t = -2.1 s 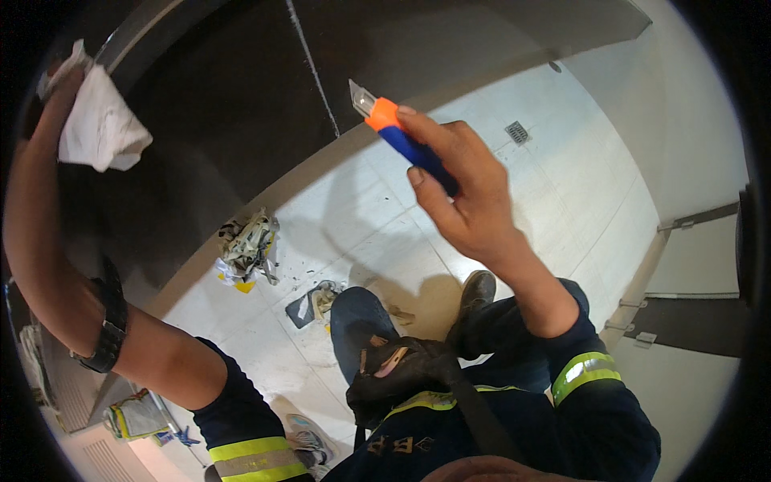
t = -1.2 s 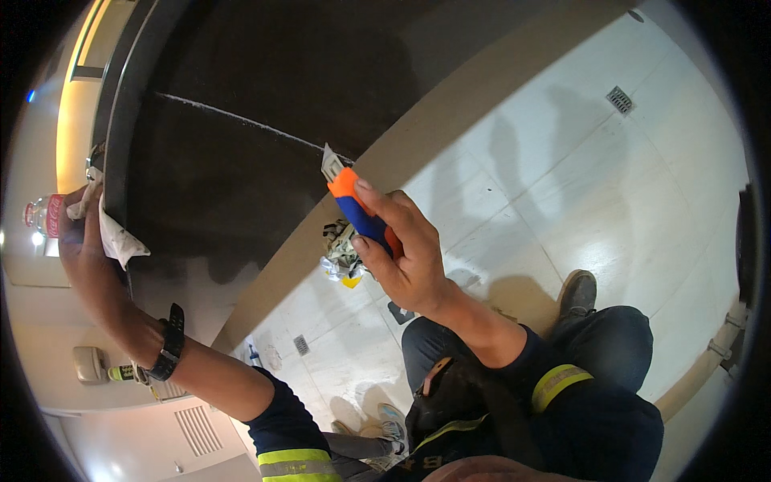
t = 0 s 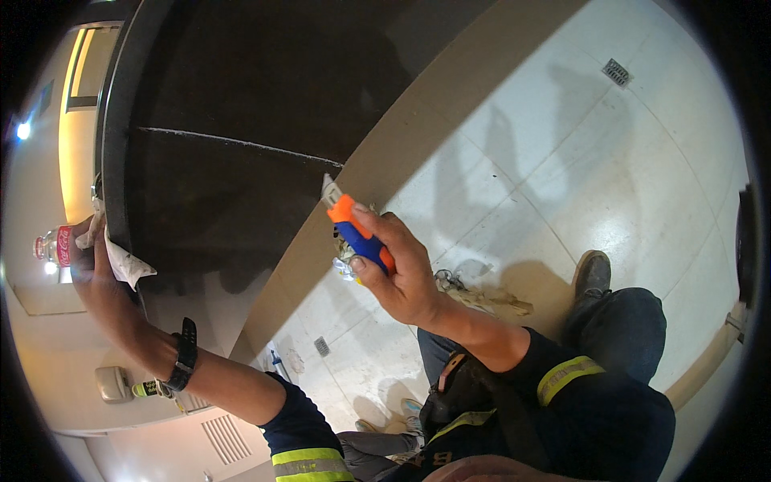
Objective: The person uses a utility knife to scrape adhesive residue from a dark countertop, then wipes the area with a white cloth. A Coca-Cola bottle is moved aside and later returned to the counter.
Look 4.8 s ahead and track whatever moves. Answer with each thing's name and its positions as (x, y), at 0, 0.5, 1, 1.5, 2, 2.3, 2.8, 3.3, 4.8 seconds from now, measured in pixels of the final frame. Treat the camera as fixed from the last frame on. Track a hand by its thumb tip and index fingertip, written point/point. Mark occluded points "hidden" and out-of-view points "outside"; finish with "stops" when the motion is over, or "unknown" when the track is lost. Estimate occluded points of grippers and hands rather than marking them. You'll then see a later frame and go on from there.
blue and orange utility knife: (355, 234) (353, 220) (382, 232) (178, 146) (206, 134) (207, 128) (327, 167) (480, 218) hidden
white cloth: (122, 259) (120, 261) (131, 256) (155, 208) (160, 206) (177, 191) (168, 204) hidden (209, 264)
left hand: (96, 227)/(98, 215) (96, 226)/(99, 218) (102, 225)/(104, 213) (114, 201)/(119, 199) (110, 201)/(110, 188) (125, 198)/(120, 182) (127, 206)/(118, 198) unknown
right hand: (356, 260)/(356, 202) (356, 257)/(355, 194) (384, 254)/(388, 198) (274, 131)/(217, 73) (280, 130)/(223, 65) (281, 130)/(224, 65) (391, 178)/(332, 118) (501, 225)/(481, 192) (190, 228)/(130, 196)

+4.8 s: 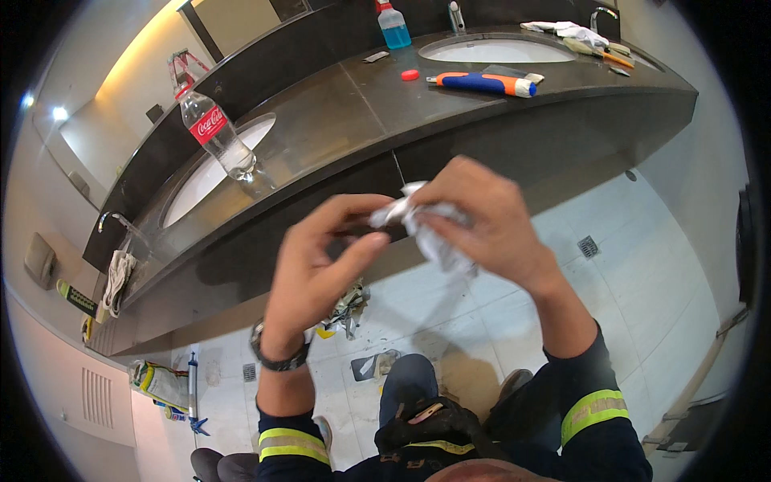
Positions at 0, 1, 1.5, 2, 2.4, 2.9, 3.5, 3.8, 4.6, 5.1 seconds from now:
white cloth: (431, 227) (384, 82) (492, 199) (423, 190) (418, 237) (395, 202) (426, 168) (431, 171) (406, 219) (376, 181)
left hand: (365, 231)/(361, 206) (210, 188)/(205, 201) (213, 185)/(206, 202) (213, 184)/(205, 199) (208, 185)/(200, 197) (204, 188)/(197, 199) (205, 189)/(198, 201) (202, 189)/(195, 199) (191, 188)/(192, 192) (193, 187)/(194, 194)
right hand: (430, 212)/(423, 186) (372, 80)/(368, 77) (490, 173)/(479, 150) (424, 176)/(423, 159) (419, 219)/(421, 211) (402, 193)/(402, 184) (415, 169)/(420, 160) (425, 163)/(430, 155) (411, 210)/(413, 207) (392, 173)/(395, 171)

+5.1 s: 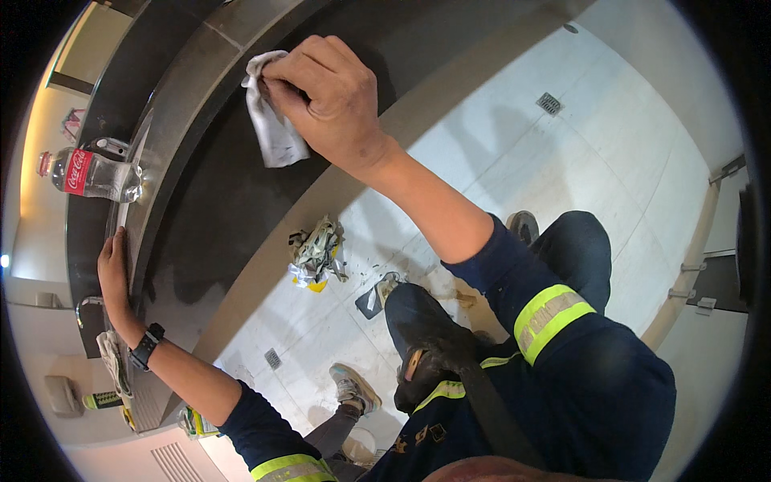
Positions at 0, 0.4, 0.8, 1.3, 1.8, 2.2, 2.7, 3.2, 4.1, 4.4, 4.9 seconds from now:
white cloth: (273, 112) (281, 117) (375, 187) (413, 133) (350, 131) (363, 154) (380, 165) (379, 162) (297, 56) (314, 36) (350, 117)
clear Coca-Cola bottle: (92, 175) (92, 175) (93, 177) (93, 286) (354, 233) (361, 220) (356, 215) (356, 211) (76, 268) (84, 269) (82, 255)
left hand: (117, 230)/(123, 235) (124, 225)/(128, 234) (83, 168)/(90, 166) (118, 251)/(119, 223) (397, 238)/(364, 216) (390, 231)/(353, 216) (382, 236)/(340, 219) (385, 230)/(341, 214) (66, 244)/(73, 238) (74, 244)/(75, 241) (81, 237)/(82, 233)
right hand: (290, 94)/(289, 91) (283, 92)/(282, 87) (357, 160)/(348, 155) (428, 122)/(409, 95) (357, 130)/(347, 98) (371, 150)/(356, 142) (384, 152)/(373, 153) (386, 146)/(377, 157) (291, 67)/(295, 56) (310, 55)/(314, 43) (331, 123)/(338, 113)

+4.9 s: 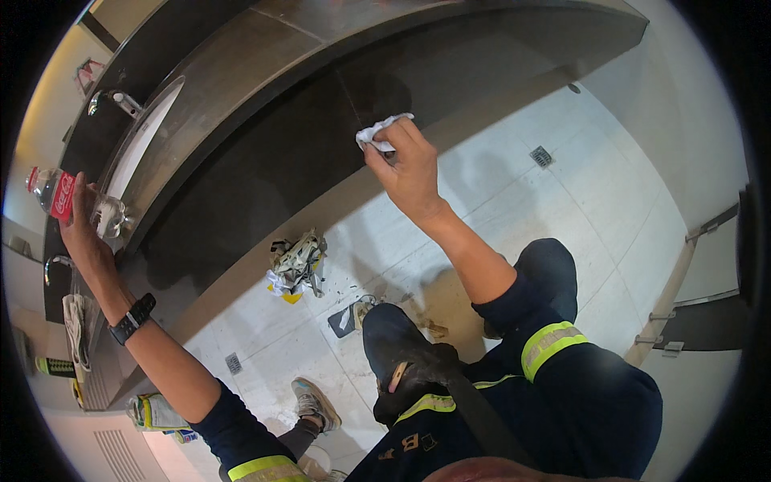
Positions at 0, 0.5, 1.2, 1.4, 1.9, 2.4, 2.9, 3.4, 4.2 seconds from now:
blue and orange utility knife: hidden hidden hidden hidden hidden hidden outside (359, 59) (330, 171)
white cloth: (378, 133) (361, 112) (337, 164) (379, 146) (423, 162) (301, 206) (373, 116) (248, 274) (160, 116)
left hand: (77, 183)/(77, 181) (72, 192)/(72, 182) (66, 201)/(68, 184) (70, 202)/(68, 183) (59, 301)/(46, 265) (310, 206)/(289, 185) (370, 119)/(355, 106) (237, 269)/(221, 257) (162, 95)/(165, 92)
right hand: (359, 134)/(368, 127) (347, 131)/(357, 122) (337, 180)/(346, 172) (364, 160)/(375, 153) (416, 170)/(421, 164) (424, 116)/(419, 98) outside outside (335, 187)/(319, 181)

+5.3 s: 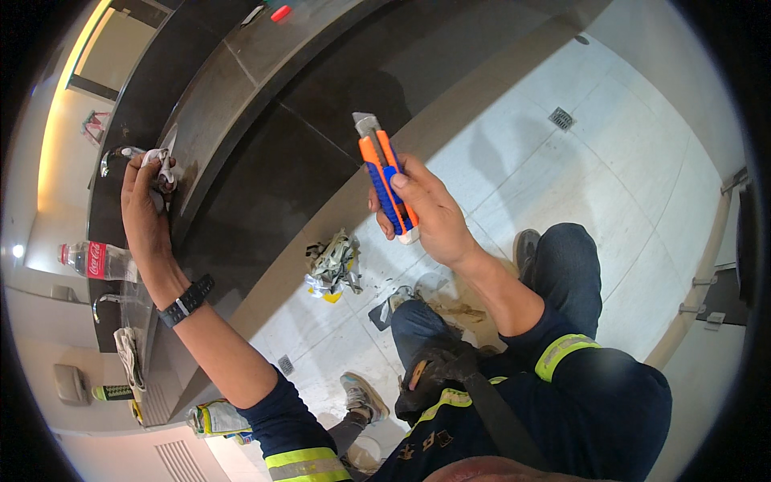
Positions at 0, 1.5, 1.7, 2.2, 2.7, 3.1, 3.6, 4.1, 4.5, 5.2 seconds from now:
blue and orange utility knife: (387, 180) (377, 187) (374, 189) (286, 183) (277, 175) (276, 169) (277, 167) (279, 168) (293, 173) (287, 173)
white cloth: (159, 170) (158, 169) (160, 171) (158, 168) (239, 197) (250, 176) (251, 174) (260, 169) (277, 179) (271, 182)
left hand: (151, 157)/(156, 150) (150, 159)/(155, 151) (150, 160)/(155, 153) (147, 161)/(149, 153) (250, 177)/(242, 165) (282, 151)/(264, 164) (281, 149)/(266, 162) (284, 143)/(266, 173) (300, 154)/(279, 172) (295, 156)/(278, 179)
right hand: (399, 173)/(370, 169) (386, 195)/(366, 190) (381, 195)/(360, 173) (272, 215)/(280, 167) (265, 202)/(272, 159) (265, 203)/(271, 157) (268, 198)/(273, 153) (271, 201)/(271, 156) (288, 208)/(285, 163) (288, 210)/(284, 166)

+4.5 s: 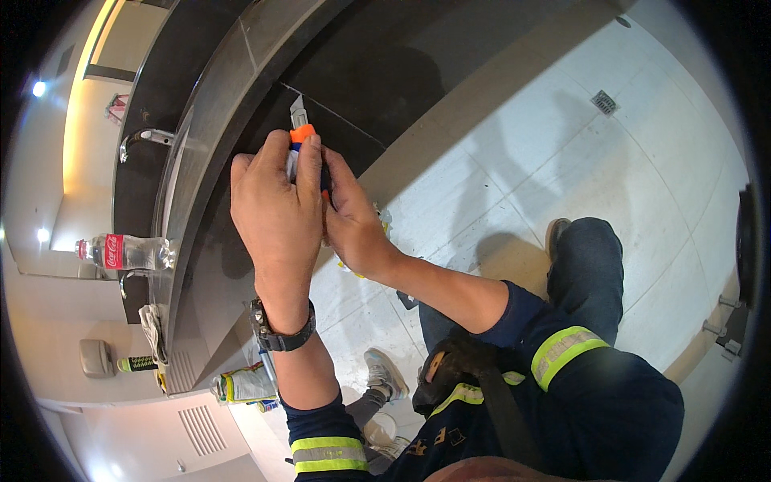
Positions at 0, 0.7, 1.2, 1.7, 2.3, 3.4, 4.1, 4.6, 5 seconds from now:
blue and orange utility knife: (310, 157) (304, 156) (307, 154) (340, 172) (304, 151) (309, 158) (390, 131) (377, 58) (396, 102)
white cloth: (292, 165) (285, 167) (292, 163) (333, 177) (293, 158) (295, 168) (266, 211) (167, 145) (167, 140)
left hand: (315, 137)/(294, 156) (310, 140)/(294, 163) (316, 135)/(298, 161) (348, 157)/(328, 168) (316, 131)/(291, 149) (321, 140)/(298, 165) (302, 170)/(270, 189) (182, 112)/(181, 132) (183, 121)/(183, 117)
right hand: (305, 194)/(303, 145) (306, 196)/(302, 148) (308, 197)/(308, 145) (337, 208)/(337, 161) (307, 195)/(302, 143) (312, 200)/(308, 152) (368, 167)/(366, 115) (391, 79)/(344, 42) (415, 113)/(370, 81)

